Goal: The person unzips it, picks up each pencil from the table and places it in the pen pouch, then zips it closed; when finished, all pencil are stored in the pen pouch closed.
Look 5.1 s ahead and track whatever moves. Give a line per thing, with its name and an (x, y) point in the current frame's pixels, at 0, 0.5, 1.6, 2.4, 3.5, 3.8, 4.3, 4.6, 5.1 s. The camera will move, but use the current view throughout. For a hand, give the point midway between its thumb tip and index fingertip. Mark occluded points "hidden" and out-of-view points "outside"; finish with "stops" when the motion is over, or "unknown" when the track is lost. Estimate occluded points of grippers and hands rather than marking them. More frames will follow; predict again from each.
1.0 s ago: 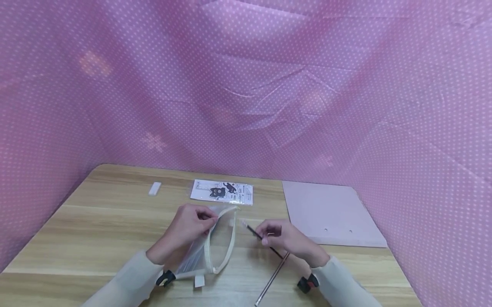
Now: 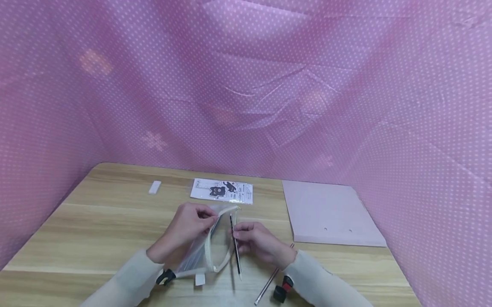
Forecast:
black pencil: (235, 246) (225, 239) hidden hidden hidden hidden hidden hidden hidden
red pencil: (274, 274) (274, 274) (274, 274) (274, 274) (258, 244) (249, 241) (245, 247) (238, 244) (225, 241)
right hand: (227, 235) (221, 227) (226, 227) (267, 265) (256, 246) (244, 238) (237, 243) (231, 235) (221, 227)

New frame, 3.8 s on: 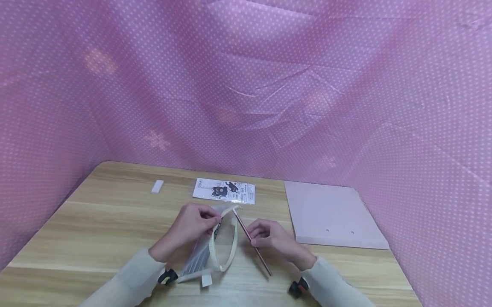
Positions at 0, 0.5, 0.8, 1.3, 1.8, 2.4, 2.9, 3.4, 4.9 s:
red pencil: (252, 242) (248, 247) (241, 244) (228, 242) (224, 243) (224, 242) (220, 235) hidden hidden
left hand: (217, 220) (217, 219) (217, 220) (219, 221) (220, 222) (220, 221) (220, 220) (220, 221) (234, 206)
right hand: (246, 238) (239, 243) (233, 235) (223, 227) (219, 227) (219, 230) (218, 234) (220, 231) (239, 209)

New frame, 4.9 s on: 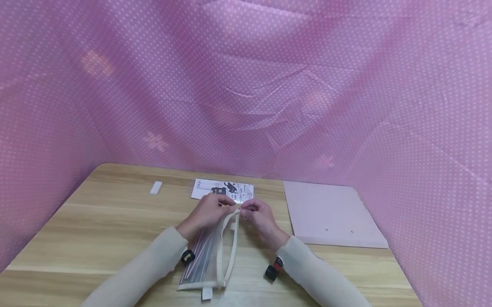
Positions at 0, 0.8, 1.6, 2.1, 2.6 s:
left hand: (232, 206) (232, 206) (225, 199) (219, 193) (224, 202)
right hand: (238, 209) (236, 208) (229, 232) (229, 270) (227, 282)

